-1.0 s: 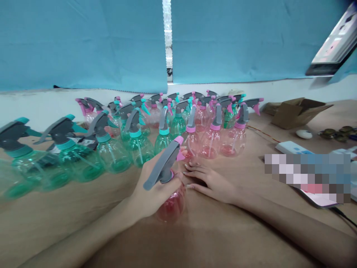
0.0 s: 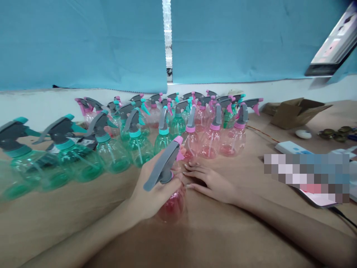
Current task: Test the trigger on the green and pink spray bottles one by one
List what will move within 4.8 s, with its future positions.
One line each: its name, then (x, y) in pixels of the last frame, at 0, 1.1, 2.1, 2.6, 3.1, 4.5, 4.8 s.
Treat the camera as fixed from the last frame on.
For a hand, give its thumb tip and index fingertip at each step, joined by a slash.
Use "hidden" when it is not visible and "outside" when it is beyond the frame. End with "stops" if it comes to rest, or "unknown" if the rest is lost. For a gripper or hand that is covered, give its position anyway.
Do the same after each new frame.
pink spray bottle: (170, 191) hidden (170, 192) (170, 191) (170, 191) (255, 179) (271, 157)
right hand: (189, 189)/(183, 175) (190, 189)/(182, 175) (189, 188)/(183, 174) (190, 189)/(182, 174) (190, 189)/(183, 175) (248, 202)/(246, 170) (270, 172)/(269, 148)

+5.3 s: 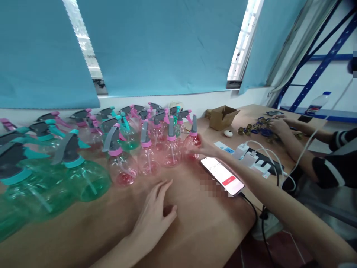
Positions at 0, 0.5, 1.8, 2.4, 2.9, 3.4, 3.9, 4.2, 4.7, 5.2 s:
pink spray bottle: (193, 141) (193, 141) (201, 144) stops
green spray bottle: hidden hidden hidden hidden hidden outside (64, 267) outside outside outside

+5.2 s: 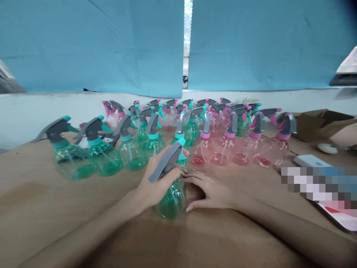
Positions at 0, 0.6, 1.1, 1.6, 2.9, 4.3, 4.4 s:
left hand: (180, 168)/(186, 159) (180, 165)/(185, 153) (182, 167)/(186, 148) (183, 170)/(188, 147) (181, 171)/(188, 153) stops
right hand: (191, 215)/(180, 180) (191, 212)/(181, 180) (190, 211)/(181, 182) (191, 212)/(181, 182) (192, 211)/(181, 183) (193, 188)/(187, 177) (193, 188)/(187, 177)

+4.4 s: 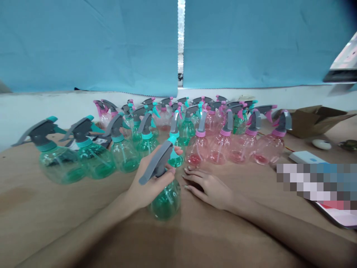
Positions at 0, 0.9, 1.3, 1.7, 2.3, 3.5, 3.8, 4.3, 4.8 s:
left hand: (174, 171)/(181, 157) (174, 171)/(181, 149) (171, 173)/(177, 166) (174, 169)/(179, 153) (175, 168)/(179, 153) (174, 168)/(179, 158) (172, 169)/(174, 167) (175, 164)/(178, 148) (175, 165)/(179, 149)

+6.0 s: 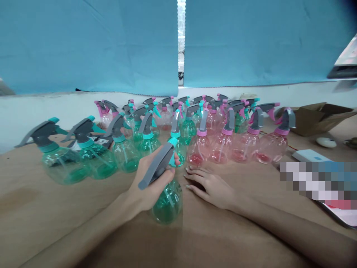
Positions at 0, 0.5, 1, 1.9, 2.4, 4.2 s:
green spray bottle: (166, 192) (167, 191) (167, 190) (167, 190) (167, 190) (19, 179)
left hand: (174, 167)/(177, 165) (175, 169)/(179, 157) (175, 165)/(178, 157) (175, 165)/(181, 154) (175, 165)/(180, 150) (20, 158)/(14, 152)
right hand: (190, 188)/(183, 178) (190, 188)/(184, 178) (190, 188)/(183, 178) (190, 188)/(184, 178) (190, 188)/(184, 178) (37, 181)/(64, 150)

